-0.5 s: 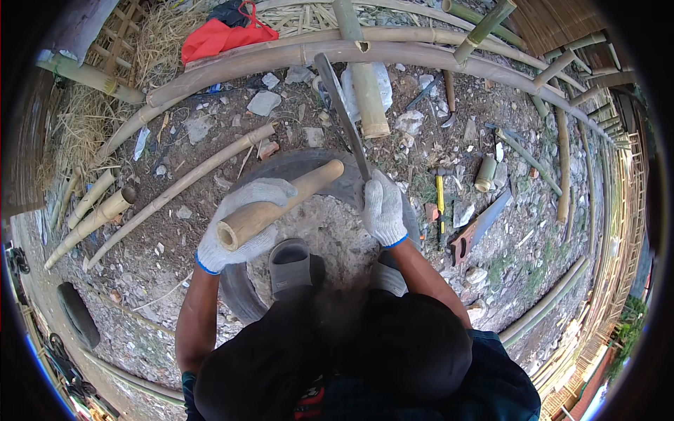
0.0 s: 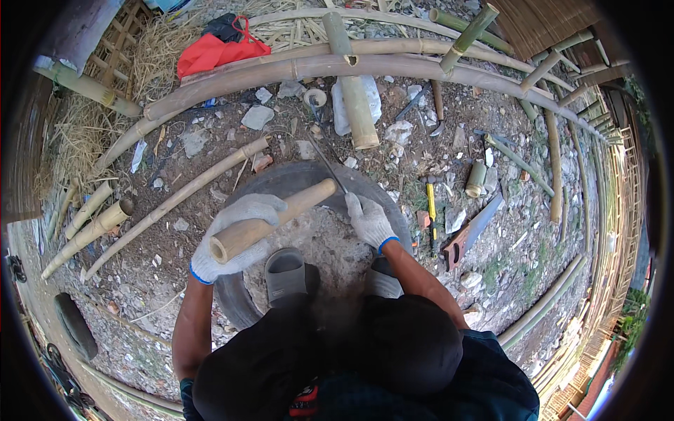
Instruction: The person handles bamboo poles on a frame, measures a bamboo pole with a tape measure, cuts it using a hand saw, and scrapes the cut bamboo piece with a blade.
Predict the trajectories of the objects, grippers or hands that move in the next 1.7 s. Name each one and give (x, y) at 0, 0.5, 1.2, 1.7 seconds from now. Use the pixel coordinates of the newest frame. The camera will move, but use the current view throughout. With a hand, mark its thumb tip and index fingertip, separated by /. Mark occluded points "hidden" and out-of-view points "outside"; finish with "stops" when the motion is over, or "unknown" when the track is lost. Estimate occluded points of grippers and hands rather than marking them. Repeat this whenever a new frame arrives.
short tan bamboo piece: (274, 219) (267, 222) (270, 161) outside
long dark machete: (332, 174) (323, 138) (395, 175) (418, 181)
left hand: (271, 250)/(277, 220) (266, 262)/(272, 234) (252, 168)/(246, 137) outside
right hand: (350, 195)/(352, 200) (349, 193)/(350, 204) (413, 202)/(418, 205) (421, 212)/(430, 218)

